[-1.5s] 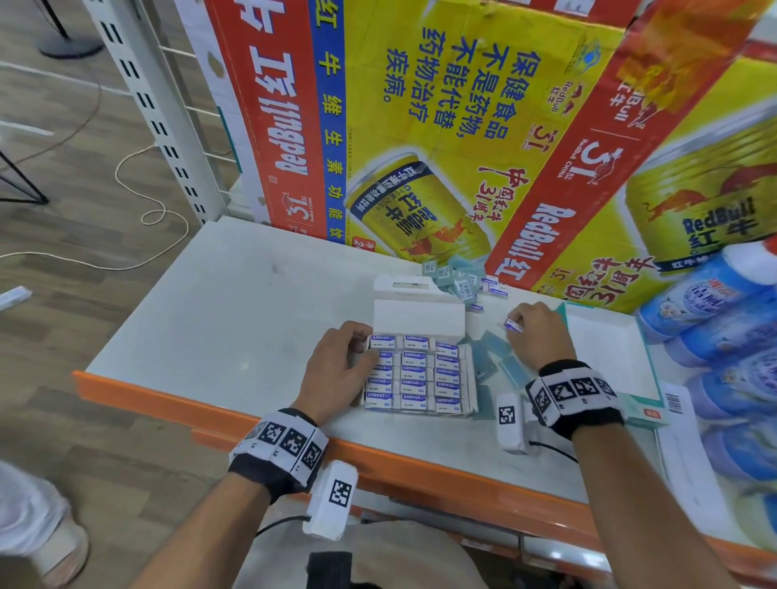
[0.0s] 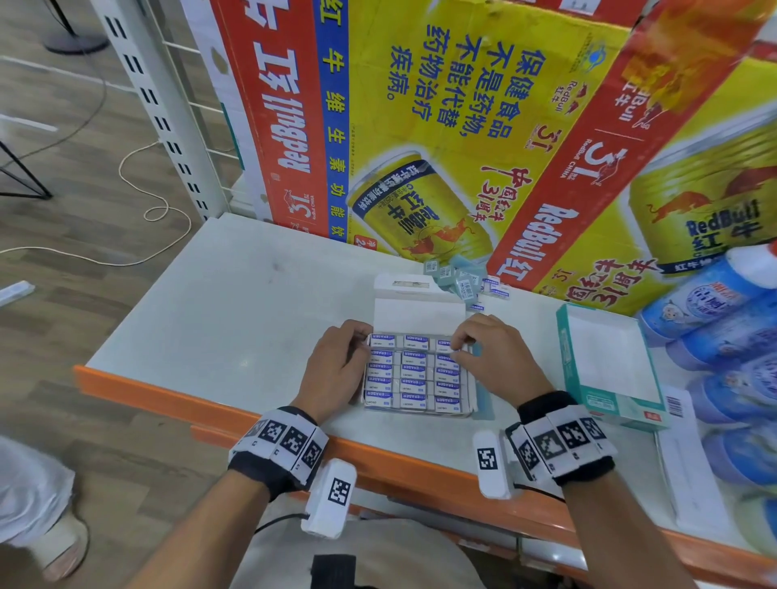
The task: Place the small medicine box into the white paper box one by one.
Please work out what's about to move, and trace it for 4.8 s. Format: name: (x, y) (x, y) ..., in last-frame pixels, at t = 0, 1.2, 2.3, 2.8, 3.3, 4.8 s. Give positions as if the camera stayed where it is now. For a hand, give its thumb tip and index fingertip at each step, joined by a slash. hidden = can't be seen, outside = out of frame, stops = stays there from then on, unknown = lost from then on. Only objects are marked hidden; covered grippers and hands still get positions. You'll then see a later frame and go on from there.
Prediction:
small blue-white medicine box: (476, 307) (481, 321) (409, 352) (381, 355) stops
small blue-white medicine box: (559, 400) (559, 400) (559, 400) (559, 400) hidden (492, 361)
right hand: (455, 352)/(454, 350) (486, 330)/(490, 321) (417, 357)/(419, 352) (398, 356)/(393, 357) (492, 356)/(484, 355) (502, 378)/(501, 367)

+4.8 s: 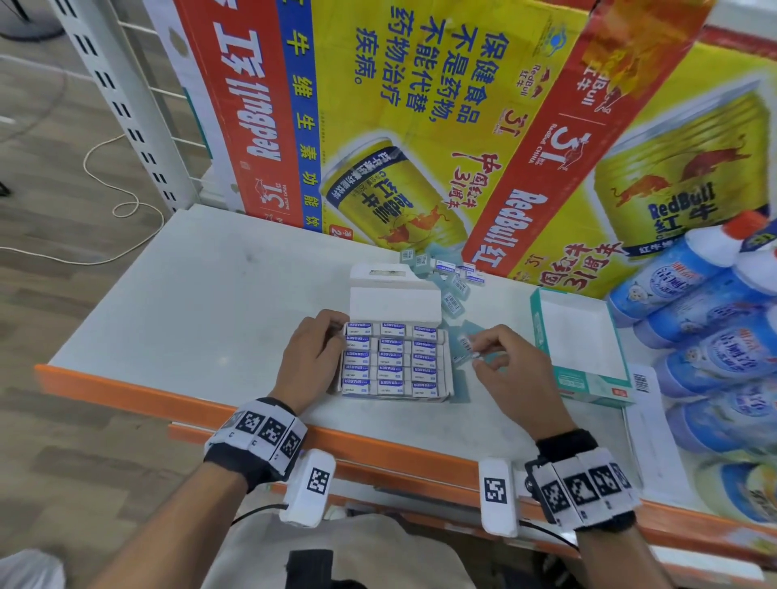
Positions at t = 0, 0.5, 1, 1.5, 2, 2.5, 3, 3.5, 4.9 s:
small blue-white medicine box: (466, 345) (407, 347) (391, 343) stops
small blue-white medicine box: (475, 279) (475, 279) (475, 279) (474, 283) (473, 286) (481, 284) (426, 345) stops
right hand: (477, 361)/(476, 351) (421, 355)/(418, 349) (409, 344)/(400, 343) (472, 299)/(465, 285) (481, 291)/(479, 301) (478, 294)/(473, 282) (439, 350)/(438, 345) (433, 351)/(432, 347) (456, 278)/(428, 269)

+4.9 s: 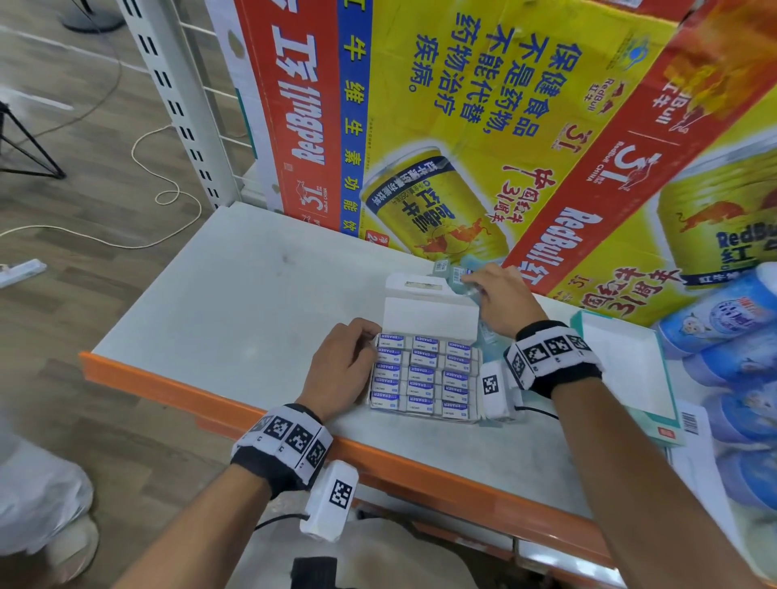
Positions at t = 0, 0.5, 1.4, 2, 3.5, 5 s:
small blue-white medicine box: (470, 278) (503, 309) (414, 370) (387, 372) stops
small blue-white medicine box: hidden hidden (505, 322) (505, 322) (515, 312) (423, 374)
right hand: (493, 294)/(464, 283) (505, 316)/(497, 302) (434, 374)/(434, 374) (403, 374)/(401, 373) (512, 318)/(513, 309) (485, 330)/(478, 332)

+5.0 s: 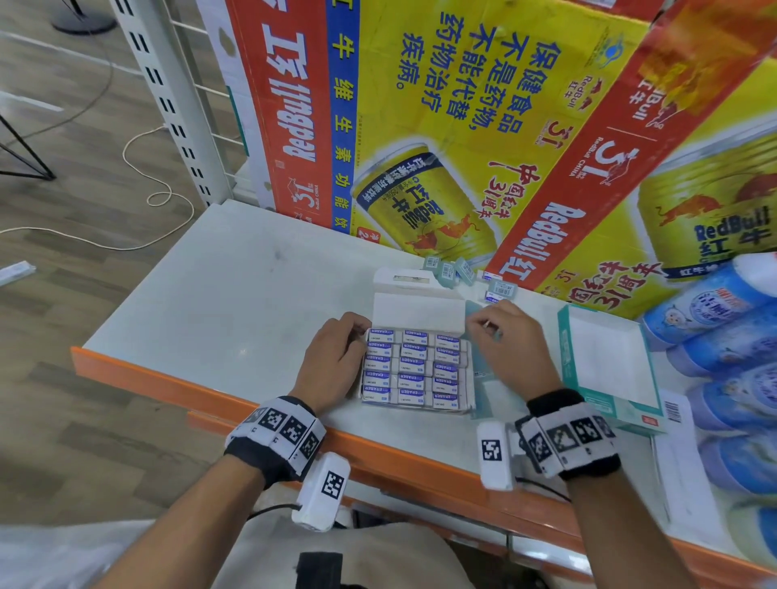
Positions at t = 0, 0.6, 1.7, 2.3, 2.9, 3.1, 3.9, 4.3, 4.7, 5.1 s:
small blue-white medicine box: (493, 298) (492, 313) (454, 360) (447, 368) stops
small blue-white medicine box: hidden hidden hidden hidden hidden hidden hidden (491, 294) (499, 285) (470, 304)
right hand: (473, 323)/(466, 325) (495, 319)/(485, 309) (466, 370)/(465, 360) (456, 376)/(456, 375) (460, 373)/(454, 370) (458, 371)/(454, 369) (490, 295)/(481, 275) (497, 301)/(488, 291) (497, 291)/(492, 281) (478, 312)/(488, 310)

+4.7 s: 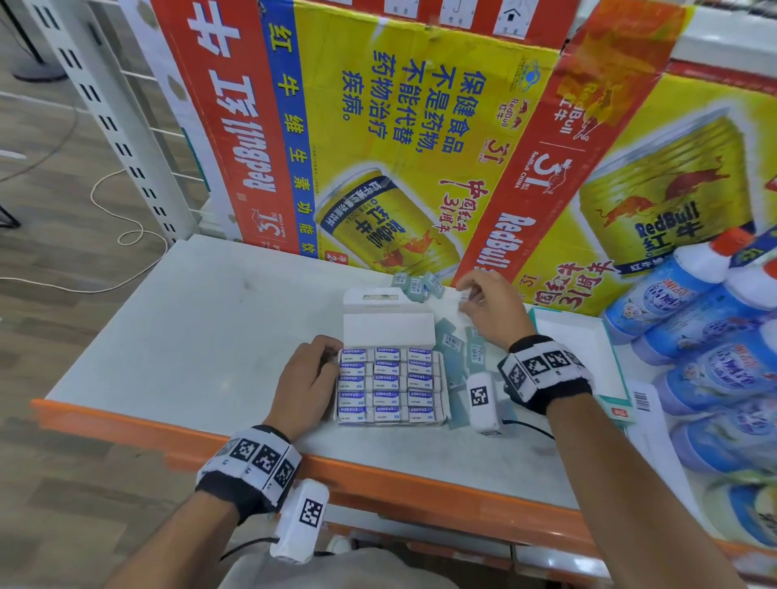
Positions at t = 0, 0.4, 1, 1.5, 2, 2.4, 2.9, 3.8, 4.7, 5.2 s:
small blue-white medicine box: (465, 295) (434, 316) (353, 399) stops
small blue-white medicine box: hidden hidden hidden hidden hidden hidden (463, 291) (432, 305) (370, 379) (391, 398)
right hand: (464, 301)/(458, 292) (445, 322)/(454, 320) (374, 398)/(373, 396) (361, 396)/(360, 398) (429, 310)/(415, 293) (435, 300)/(420, 282) (445, 318)/(440, 295) (447, 321)/(438, 301) (402, 399)/(401, 396) (440, 370)/(434, 372)

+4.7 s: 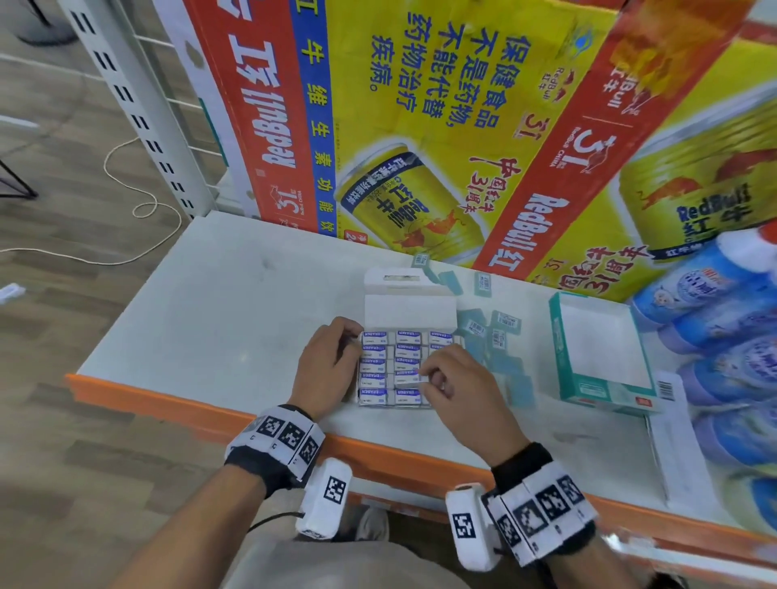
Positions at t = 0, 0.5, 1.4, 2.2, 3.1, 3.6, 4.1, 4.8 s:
white paper box with lid: (409, 357) (409, 357) (382, 355) (407, 356) stops
small blue-white medicine box: hidden hidden hidden (448, 295) (453, 354) (443, 377) stops
left hand: (354, 344)/(363, 339) (355, 336)/(360, 342) (323, 343)/(339, 328) (312, 337)/(327, 332) (352, 337)/(366, 337) (352, 336)/(364, 337) (353, 338)/(369, 323) (324, 339)/(345, 319)
right hand: (424, 384)/(423, 380) (462, 355)/(455, 357) (438, 344)/(437, 366) (446, 299)/(447, 284) (465, 360)/(455, 341) (456, 380)/(453, 374) (457, 356)/(450, 350) (449, 296)/(460, 262)

